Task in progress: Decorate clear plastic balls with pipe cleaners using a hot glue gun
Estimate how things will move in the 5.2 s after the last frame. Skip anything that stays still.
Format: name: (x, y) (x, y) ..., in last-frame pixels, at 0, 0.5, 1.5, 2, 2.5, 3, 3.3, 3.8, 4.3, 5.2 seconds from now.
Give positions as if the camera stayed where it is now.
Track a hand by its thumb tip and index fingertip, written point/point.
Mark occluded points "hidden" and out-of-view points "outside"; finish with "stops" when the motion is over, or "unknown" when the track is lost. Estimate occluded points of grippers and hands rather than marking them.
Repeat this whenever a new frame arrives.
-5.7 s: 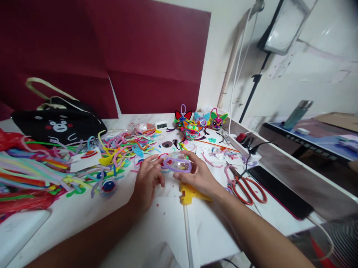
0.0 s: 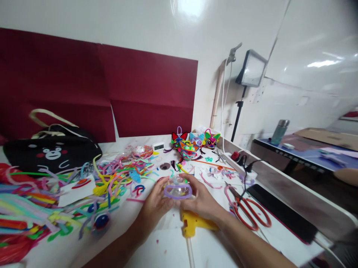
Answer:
clear plastic ball with purple pipe cleaner: (177, 190) (174, 192) (169, 189) (168, 191) (169, 199) (168, 207) (166, 205) (164, 206) stops
left hand: (172, 196)/(169, 178) (172, 196)/(170, 180) (166, 192)/(167, 180) (167, 197)/(166, 180) (169, 217)/(167, 187) (167, 226)/(169, 193) (164, 221)/(165, 190) (161, 222)/(164, 191) (161, 211)/(163, 192) (142, 183)/(145, 189)
right hand: (176, 205)/(179, 178) (173, 207)/(176, 178) (178, 198)/(174, 185) (178, 199)/(173, 187) (187, 182)/(186, 170) (188, 180)/(187, 170) (188, 180)/(187, 170) (188, 183)/(187, 173) (187, 185)/(189, 189) (194, 173)/(199, 183)

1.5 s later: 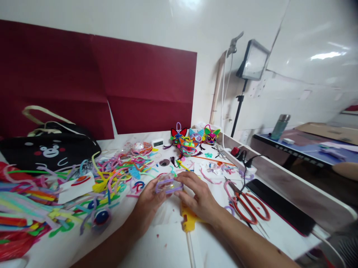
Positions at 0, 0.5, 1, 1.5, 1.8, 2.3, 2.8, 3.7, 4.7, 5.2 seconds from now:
clear plastic ball with purple pipe cleaner: (168, 185) (167, 187) (168, 195) (168, 203) (165, 201) (163, 201) stops
left hand: (164, 188)/(166, 176) (166, 193)/(165, 176) (168, 212)/(166, 183) (166, 221)/(168, 189) (163, 216)/(165, 186) (161, 217)/(163, 187) (160, 206)/(162, 188) (141, 180)/(144, 185) (142, 179)/(146, 184) (144, 179)/(147, 184)
right hand: (177, 193)/(172, 181) (177, 194)/(172, 183) (186, 178)/(184, 166) (187, 176)/(186, 166) (187, 176)/(186, 166) (186, 179)/(186, 169) (186, 180)/(188, 185) (193, 168)/(198, 179) (196, 169)/(200, 176) (197, 174)/(198, 177)

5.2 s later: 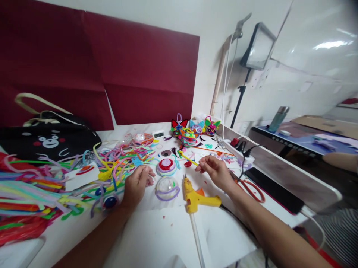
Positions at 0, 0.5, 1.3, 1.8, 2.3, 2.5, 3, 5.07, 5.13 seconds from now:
left hand: (148, 168)/(151, 172) (149, 169)/(152, 173) (152, 171)/(156, 177) (156, 173)/(156, 174) (154, 172)/(159, 173) (154, 172)/(158, 173) (153, 172)/(158, 173) (156, 174)/(162, 176) (156, 174)/(162, 176)
right hand: (200, 162)/(200, 165) (201, 163)/(201, 166) (203, 162)/(203, 168) (199, 166)/(202, 171) (201, 165)/(201, 169) (192, 157)/(188, 150) (174, 131)/(180, 127) unknown

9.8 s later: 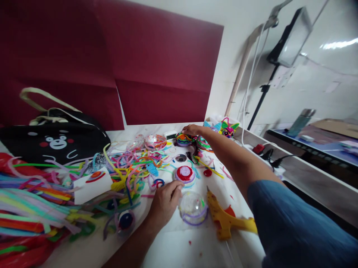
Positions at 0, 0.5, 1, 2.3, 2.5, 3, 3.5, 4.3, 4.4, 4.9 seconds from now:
left hand: (179, 187)/(185, 189) (179, 186)/(184, 188) (182, 189)/(185, 191) (179, 184)/(179, 183) (179, 184)/(179, 183) (178, 183)/(178, 182) stops
right hand: (183, 135)/(183, 132) (190, 127)/(190, 123) (213, 153)/(214, 156) (228, 206)/(229, 211) (235, 211)/(240, 217) (244, 220)/(252, 221) (249, 222)/(251, 218) (251, 218)/(255, 222) (249, 218)/(252, 223) (245, 219)/(249, 220)

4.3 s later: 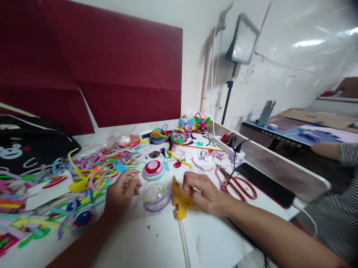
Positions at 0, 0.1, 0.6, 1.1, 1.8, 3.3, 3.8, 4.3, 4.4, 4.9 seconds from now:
short pale yellow pipe cleaner: hidden hidden hidden hidden hidden hidden (135, 151) (118, 133) (115, 131) (116, 137)
left hand: (139, 176)/(140, 174) (139, 176)/(140, 174) (138, 178)/(140, 175) (137, 177)/(140, 175) (130, 173)/(128, 170) (139, 156)/(136, 153) (135, 157)/(133, 159) (117, 136)/(116, 138) (114, 136)/(114, 137) (116, 139)/(116, 136)
right hand: (193, 196)/(193, 198) (192, 196)/(190, 199) (191, 198)/(191, 198) (189, 196)/(188, 197) (189, 196)/(185, 199) (182, 194)/(185, 200) stops

